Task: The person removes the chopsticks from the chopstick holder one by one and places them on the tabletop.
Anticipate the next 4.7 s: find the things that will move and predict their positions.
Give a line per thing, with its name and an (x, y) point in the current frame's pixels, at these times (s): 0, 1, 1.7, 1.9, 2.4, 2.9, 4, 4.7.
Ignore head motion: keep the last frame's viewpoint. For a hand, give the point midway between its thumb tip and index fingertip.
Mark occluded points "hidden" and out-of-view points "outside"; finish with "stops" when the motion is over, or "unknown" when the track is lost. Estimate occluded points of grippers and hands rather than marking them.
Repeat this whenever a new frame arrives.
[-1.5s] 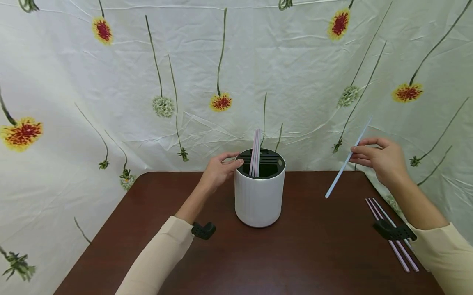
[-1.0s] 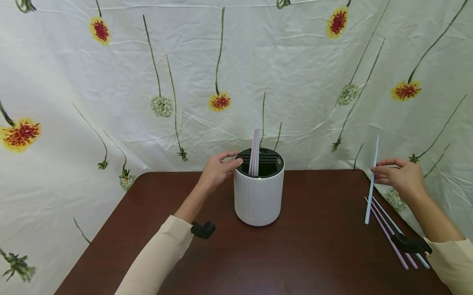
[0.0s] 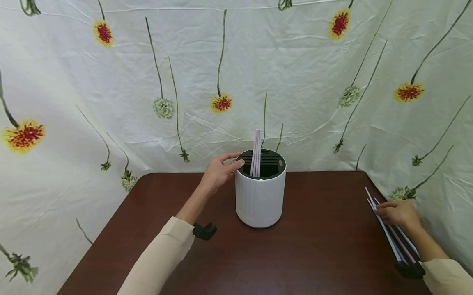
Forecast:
right hand: (368, 208) (366, 216) (355, 193) (339, 176) (289, 151) (259, 153) (248, 157) (255, 143)

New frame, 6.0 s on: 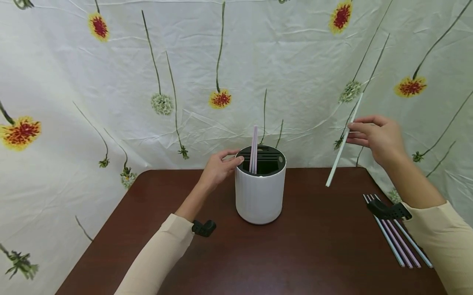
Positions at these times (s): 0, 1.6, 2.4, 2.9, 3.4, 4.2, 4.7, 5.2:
pale green chopstick: (345, 139) hidden (376, 225) stops

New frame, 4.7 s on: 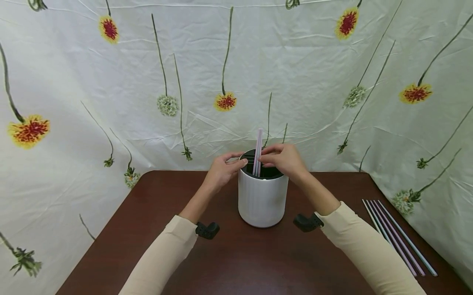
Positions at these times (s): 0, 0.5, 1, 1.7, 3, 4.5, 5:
pink chopstick: (259, 153) (260, 153) (262, 153) (292, 125) (370, 182) (376, 228) (376, 230)
right hand: (250, 156) (249, 157) (253, 149) (287, 113) (359, 163) (361, 212) (360, 215)

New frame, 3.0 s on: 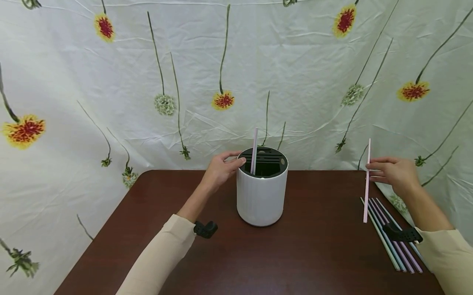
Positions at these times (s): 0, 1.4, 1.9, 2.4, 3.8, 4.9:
pink chopstick: (367, 180) (373, 226) stops
right hand: (357, 162) (359, 211) (358, 213) (358, 207) (251, 151) (246, 152)

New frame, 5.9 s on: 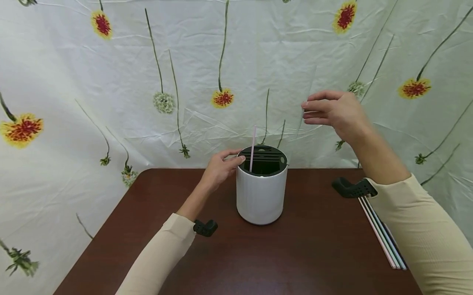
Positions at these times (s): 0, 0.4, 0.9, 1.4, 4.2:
pale green chopstick: (302, 116) (325, 132) (351, 160) (360, 181) (368, 231)
right hand: (294, 105) (317, 115) (340, 143) (352, 165) (353, 208)

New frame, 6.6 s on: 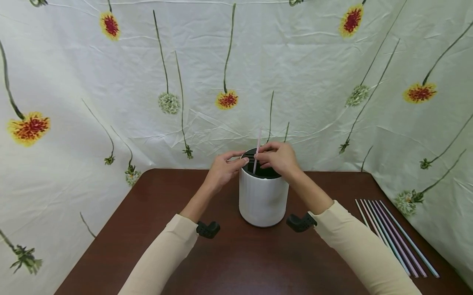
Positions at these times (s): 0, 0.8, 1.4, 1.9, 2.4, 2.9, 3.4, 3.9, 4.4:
pink chopstick: (257, 151) (282, 126) (324, 130) (339, 162) (360, 199) (366, 222) (367, 228) (368, 234) (368, 234)
right hand: (246, 153) (278, 111) (319, 118) (333, 147) (349, 181) (351, 203) unknown

